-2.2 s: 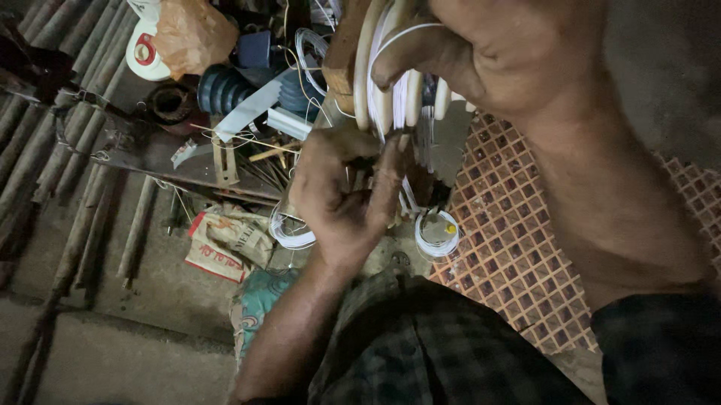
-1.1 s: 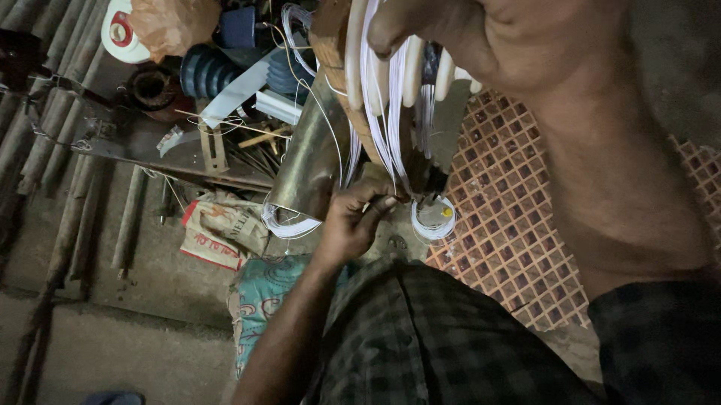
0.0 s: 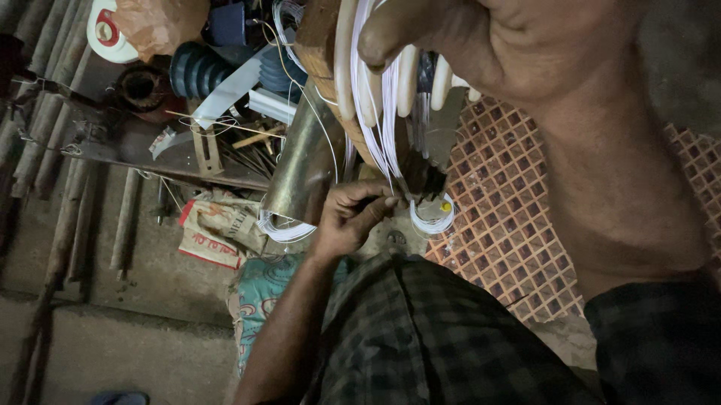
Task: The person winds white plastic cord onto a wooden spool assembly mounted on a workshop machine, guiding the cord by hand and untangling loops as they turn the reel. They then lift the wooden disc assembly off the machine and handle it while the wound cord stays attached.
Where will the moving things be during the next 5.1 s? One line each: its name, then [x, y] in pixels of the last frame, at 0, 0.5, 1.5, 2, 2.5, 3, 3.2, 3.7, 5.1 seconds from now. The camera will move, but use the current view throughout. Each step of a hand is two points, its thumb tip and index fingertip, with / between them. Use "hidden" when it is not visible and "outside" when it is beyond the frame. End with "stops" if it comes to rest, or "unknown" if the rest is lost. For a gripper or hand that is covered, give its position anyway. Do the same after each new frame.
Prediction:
wooden spool assembly with stepped white discs: [383, 74] [384, 72] [361, 103] [373, 92] [389, 66] [380, 79] [378, 82] [372, 74] [465, 32]
white plastic cord: [386, 124] [388, 119] [371, 146] [387, 148] [366, 108] [317, 122] [302, 120] [294, 105] [447, 103]
left hand: [392, 202]/[399, 197] [390, 199]/[396, 194] [227, 5]/outside [322, 54]/outside [304, 40]/outside [289, 80]/outside [281, 79]/outside [297, 79]/outside [413, 26]/outside
right hand: [414, 80]/[448, 47] [404, 68]/[441, 26] [329, 103]/[403, 37] [326, 68]/outside outside/[428, 4] [422, 81]/[420, 89] [417, 104]/[416, 110] [420, 153]/[419, 156] [451, 184]/[486, 174]

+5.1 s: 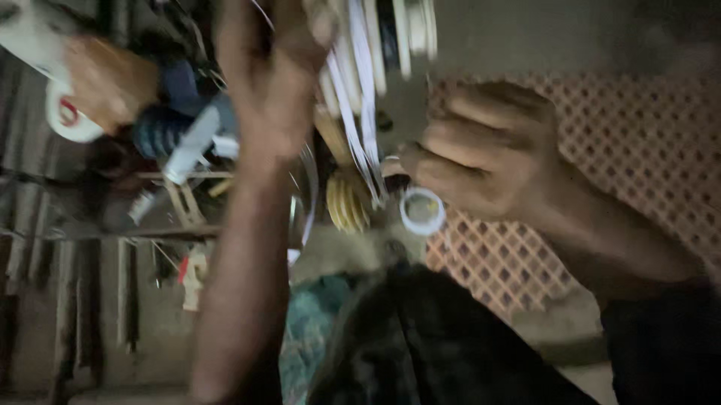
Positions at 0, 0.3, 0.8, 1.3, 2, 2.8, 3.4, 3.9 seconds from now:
wooden spool assembly with stepped white discs: [366, 34] [345, 26] [362, 33] [355, 54] [349, 73] [361, 36] [348, 70] [348, 53]
white plastic cord: [367, 101] [363, 98] [348, 113] [343, 117] [342, 126] [356, 102] [326, 124] [342, 102]
left hand: [313, 39]/outside [331, 26]/outside [298, 28]/outside [273, 39]/[288, 16] [256, 62]/[254, 6] [291, 42]/outside [252, 73]/[268, 9] [274, 62]/outside
right hand: [393, 175]/[422, 158] [374, 86]/[428, 31] unknown

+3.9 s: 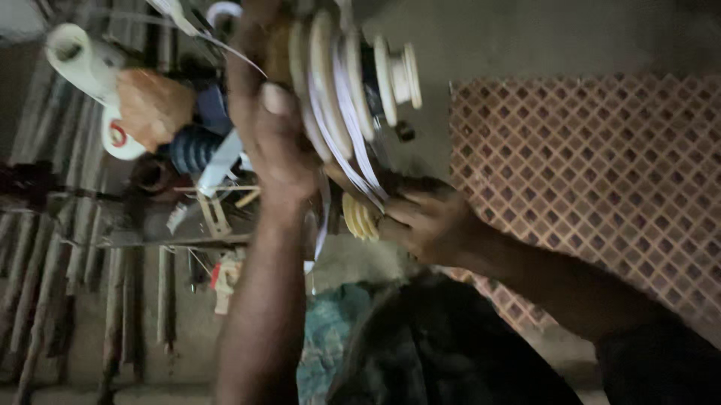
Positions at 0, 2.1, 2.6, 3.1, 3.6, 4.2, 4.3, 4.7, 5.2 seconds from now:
wooden spool assembly with stepped white discs: [344, 88] [342, 93] [336, 104] stops
white plastic cord: [350, 124] [353, 129] [333, 143] [352, 139] [343, 141] [334, 143] [334, 142] [349, 135] [352, 135]
left hand: [275, 103]/[270, 20] [277, 125]/[271, 33] [261, 136]/[261, 45] [268, 131]/[260, 40] [276, 118]/[264, 29] [258, 134]/[262, 40] [258, 134]/[259, 40] [268, 128]/[261, 37] [274, 128]/[267, 36]
right hand: [395, 233]/[398, 225] [366, 30]/[366, 12] [402, 182]/[402, 181] [404, 255]/[404, 245] unknown

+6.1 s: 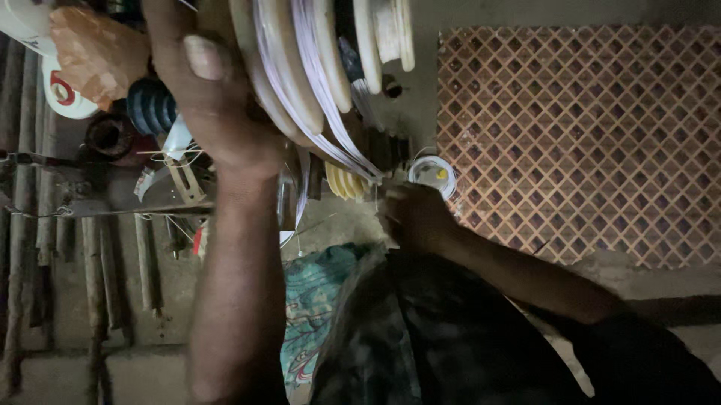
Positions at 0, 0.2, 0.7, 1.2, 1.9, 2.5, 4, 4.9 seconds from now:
wooden spool assembly with stepped white discs: [315, 51] [311, 27] [311, 27] [309, 34] [314, 26] [312, 22] [248, 95] [221, 82]
white plastic cord: [321, 96] [325, 77] [313, 88] [307, 93] [323, 71] [330, 84] [318, 71] [360, 121]
left hand: [202, 71]/outside [221, 62]/outside [220, 58]/outside [198, 76]/outside [215, 48]/outside [213, 59]/outside [394, 119]/[358, 108] [333, 76]/[280, 63]
right hand: [389, 230]/[387, 217] [368, 200]/[373, 188] unknown

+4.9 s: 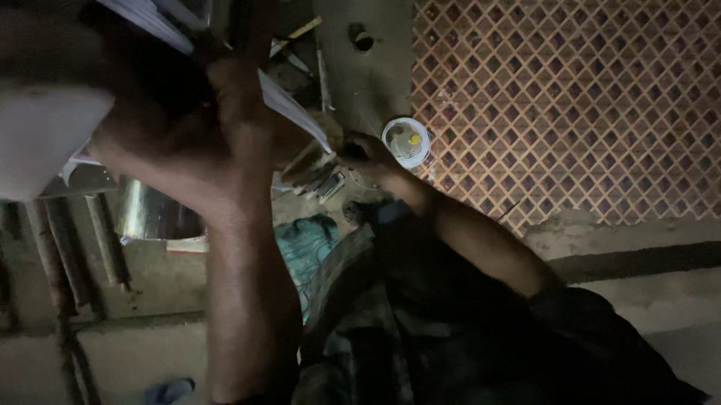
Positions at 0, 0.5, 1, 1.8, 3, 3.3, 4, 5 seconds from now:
wooden spool assembly with stepped white discs: [51, 96] [2, 67] outside outside outside outside outside outside
white plastic cord: [287, 107] [264, 92] [171, 12] [108, 123] [151, 30] [172, 59] [145, 94] [145, 104]
left hand: [221, 72]/[135, 65] [222, 93]/[156, 64] [206, 29]/[204, 32] [220, 37]/[187, 21] outside [162, 187]/[174, 172] [189, 189]/[129, 169] [184, 269]/[188, 250]
right hand: [332, 160]/[337, 150] [355, 162]/[360, 157] [368, 112]/[348, 98] [150, 16]/outside outside outside outside outside

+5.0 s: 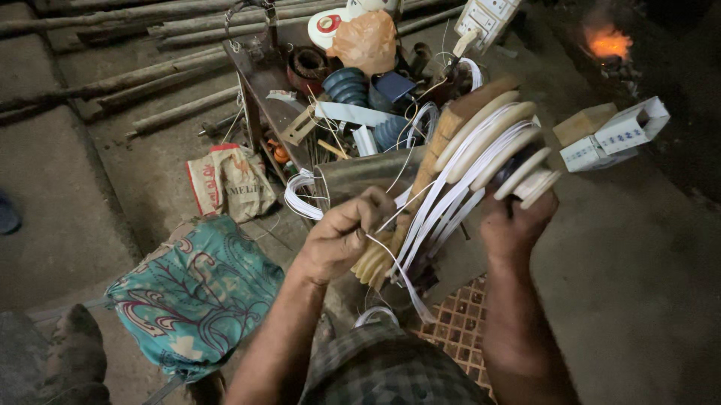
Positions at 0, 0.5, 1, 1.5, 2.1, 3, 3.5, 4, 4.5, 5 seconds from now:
wooden spool assembly with stepped white discs: [496, 146] [481, 146] [479, 140] [474, 130] [467, 113] [486, 127] stops
white plastic cord: [453, 194] [435, 203] [426, 194] [428, 158] [429, 160] [443, 186] [437, 181] [437, 185] [438, 197] [446, 197]
left hand: [363, 243]/[365, 238] [389, 248]/[388, 239] [373, 245]/[388, 226] [440, 169]/[425, 156] [449, 177]/[434, 175] [451, 192]/[444, 194] [443, 191]/[438, 187] [435, 198]/[436, 180] [425, 203]/[437, 216] [429, 213]/[435, 221]
right hand: [497, 171]/[505, 158] [489, 173]/[494, 164] [478, 179]/[488, 164] [482, 180]/[489, 174] [476, 166]/[483, 157] [495, 208]/[504, 200] [455, 255]/[454, 246] [448, 261]/[445, 247] [464, 199]/[446, 192] [463, 215]/[463, 213]

